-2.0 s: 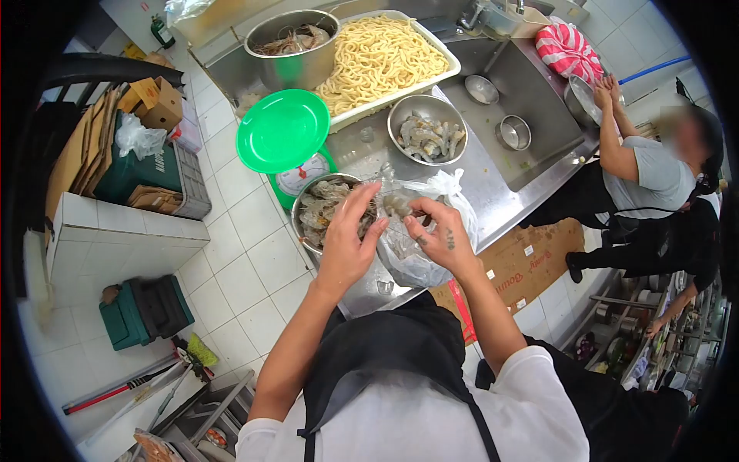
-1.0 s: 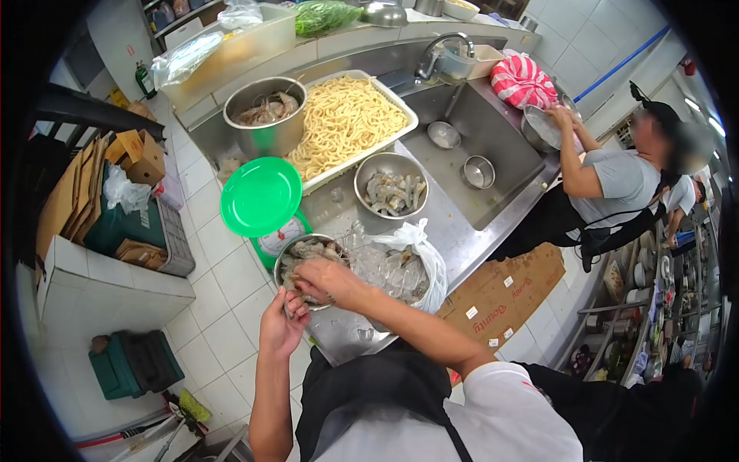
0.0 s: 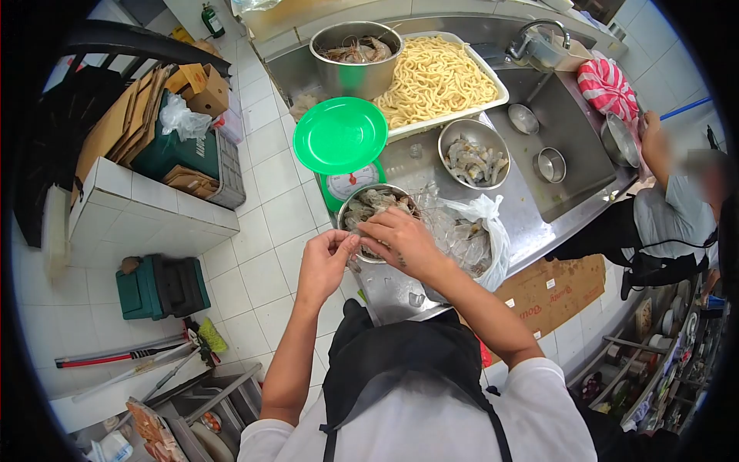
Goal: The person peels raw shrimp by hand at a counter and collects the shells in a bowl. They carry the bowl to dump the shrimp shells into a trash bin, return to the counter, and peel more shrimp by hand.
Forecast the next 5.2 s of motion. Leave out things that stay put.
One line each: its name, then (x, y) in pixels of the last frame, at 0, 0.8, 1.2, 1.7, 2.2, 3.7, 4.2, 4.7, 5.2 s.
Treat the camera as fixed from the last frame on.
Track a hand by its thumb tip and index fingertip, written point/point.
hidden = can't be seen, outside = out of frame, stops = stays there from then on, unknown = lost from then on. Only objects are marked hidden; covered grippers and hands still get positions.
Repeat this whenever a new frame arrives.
raw grey shrimp: (352, 243) (357, 238) (362, 238) (364, 236) (360, 235) (362, 212) (350, 214) (376, 214) (482, 161)
left hand: (356, 235)/(358, 240) (361, 238)/(361, 237) (363, 240)/(363, 236) (361, 236)/(362, 231) (364, 238)/(364, 234) (355, 214)/(355, 205) (341, 215)/(341, 208) (369, 216)/(362, 205) (398, 213)/(390, 196)
right hand: (368, 239)/(364, 223) (372, 242)/(366, 229) (374, 234)/(367, 219) (378, 236)/(372, 225) (372, 234)/(369, 223) (384, 207)/(382, 207) (401, 210)/(402, 205) (396, 211)/(391, 188) (500, 165)/(504, 154)

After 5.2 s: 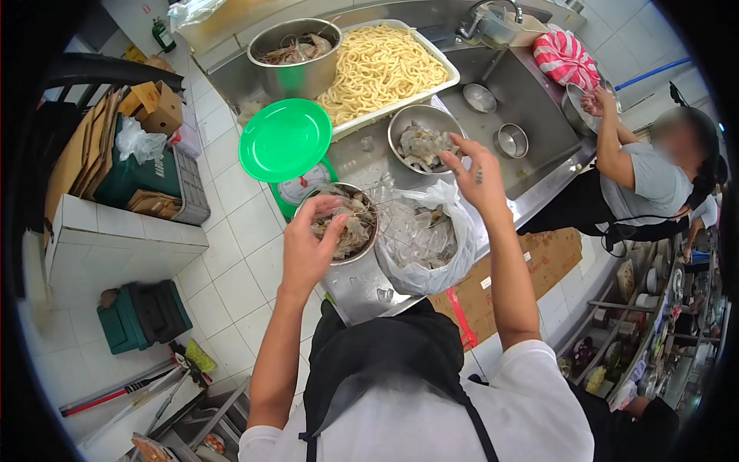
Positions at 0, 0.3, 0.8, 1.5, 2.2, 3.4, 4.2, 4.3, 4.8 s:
raw grey shrimp: hidden hidden (436, 217) (359, 220) (315, 234) (342, 224) (337, 220) (338, 220) (331, 223)
left hand: (347, 213)/(337, 197) (324, 230)/(318, 221) (329, 236)/(326, 230) (362, 228)/(351, 209) (312, 231)/(305, 228) (324, 216)/(313, 211) (334, 231)/(331, 221) (336, 230)/(333, 220) (323, 225)/(329, 220)
right hand: (451, 149)/(455, 137) (447, 218)/(439, 213) (449, 214)/(443, 207) (380, 213)/(374, 193) (323, 229)/(330, 224) (361, 223)/(365, 219) (346, 215)/(343, 211) (349, 214)/(344, 211) (348, 211)/(339, 219)

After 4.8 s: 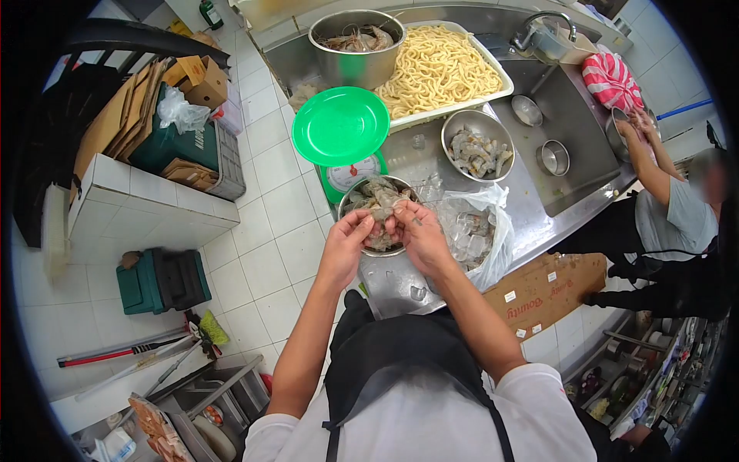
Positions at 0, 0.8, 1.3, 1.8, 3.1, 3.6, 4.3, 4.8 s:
raw grey shrimp: (381, 214) (371, 213) (366, 214) (361, 216) (496, 153) hidden hidden hidden
raw grey shrimp: hidden hidden hidden hidden hidden hidden (489, 220) (408, 210)
left hand: (373, 215)/(379, 210) (362, 210)/(362, 201) (355, 209)/(354, 195) (353, 204)/(356, 197) (386, 219)/(388, 210) (381, 232)/(383, 225) (387, 233)/(390, 225) (404, 225)/(402, 202)
right hand: (400, 204)/(389, 210) (392, 210)/(391, 204) (396, 205)/(395, 197) (377, 226)/(381, 225) (507, 152)/(513, 149) (492, 243)/(490, 231) (483, 222)/(492, 216) (410, 191)/(418, 172)

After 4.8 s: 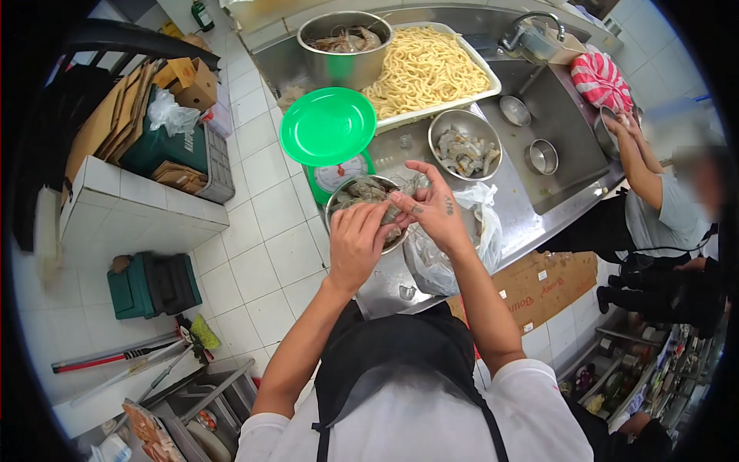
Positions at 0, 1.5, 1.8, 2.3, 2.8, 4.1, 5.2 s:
raw grey shrimp: (395, 208) (339, 219) (341, 220) (346, 225) (349, 221) (354, 221) (357, 216)
left hand: (391, 223)/(388, 200) (338, 221)/(344, 223) (347, 221)/(352, 219) (350, 226)/(355, 227) (352, 224)/(352, 221) (352, 223)/(354, 219) (353, 215)/(344, 209)
right hand: (397, 189)/(404, 171) (369, 212)/(362, 191) (358, 222)/(350, 205) (360, 222)/(356, 212) (366, 222)/(357, 209) (366, 214)/(363, 208) (371, 208)/(370, 204)

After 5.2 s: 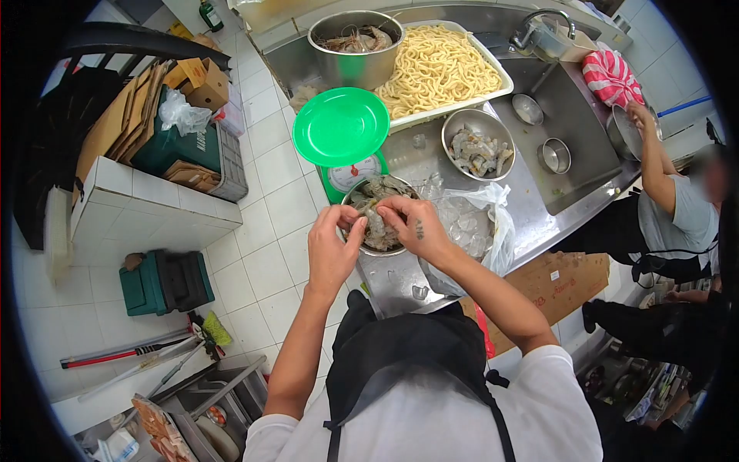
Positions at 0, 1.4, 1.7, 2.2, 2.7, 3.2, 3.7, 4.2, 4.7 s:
raw grey shrimp: (371, 217) (354, 202) (360, 203) (370, 211) (375, 214) (383, 210) (363, 203) hidden hidden
left hand: (367, 216)/(357, 209) (344, 204)/(348, 201) (353, 204)/(357, 202) (362, 212)/(362, 214) (364, 211)/(367, 211) (371, 208)/(373, 209) (348, 201)/(352, 199) (379, 202)/(370, 189) (367, 217)/(363, 208)
right hand: (385, 208)/(384, 205) (391, 194)/(390, 182) (380, 205)/(382, 202) (395, 212)/(397, 209) (394, 213)/(395, 221) (406, 206)/(412, 202) (395, 194)/(392, 185) (441, 177)/(441, 175) (484, 232)/(480, 225)

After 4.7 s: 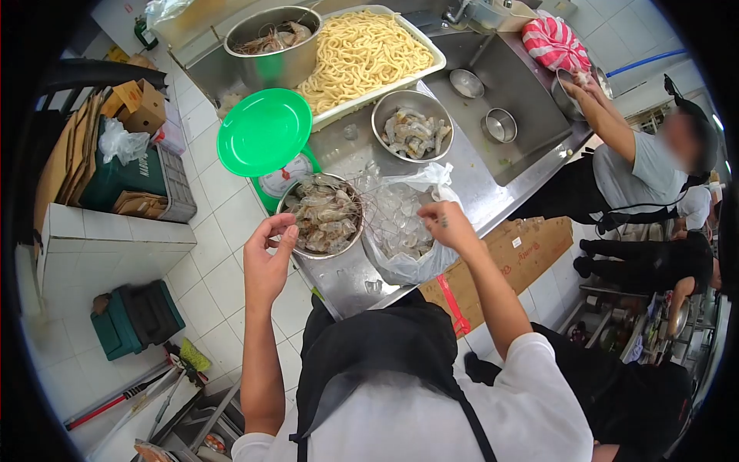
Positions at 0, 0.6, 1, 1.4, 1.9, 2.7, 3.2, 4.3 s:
raw grey shrimp: hidden hidden (440, 209) (385, 200) (293, 200) (298, 217) (305, 219) (288, 223)
left hand: (298, 223)/(294, 214) (306, 232)/(304, 224) (317, 231)/(313, 222) (359, 226)/(350, 201) (316, 214)/(311, 210) (292, 219)/(285, 206) (291, 219)/(307, 230) (283, 222)/(297, 235)
right hand: (429, 216)/(424, 209) (444, 217)/(450, 204) (448, 204)/(448, 195) (407, 177)/(402, 180) (311, 201)/(307, 184) (313, 221)/(312, 209) (315, 213)/(314, 199) (306, 217)/(293, 199)

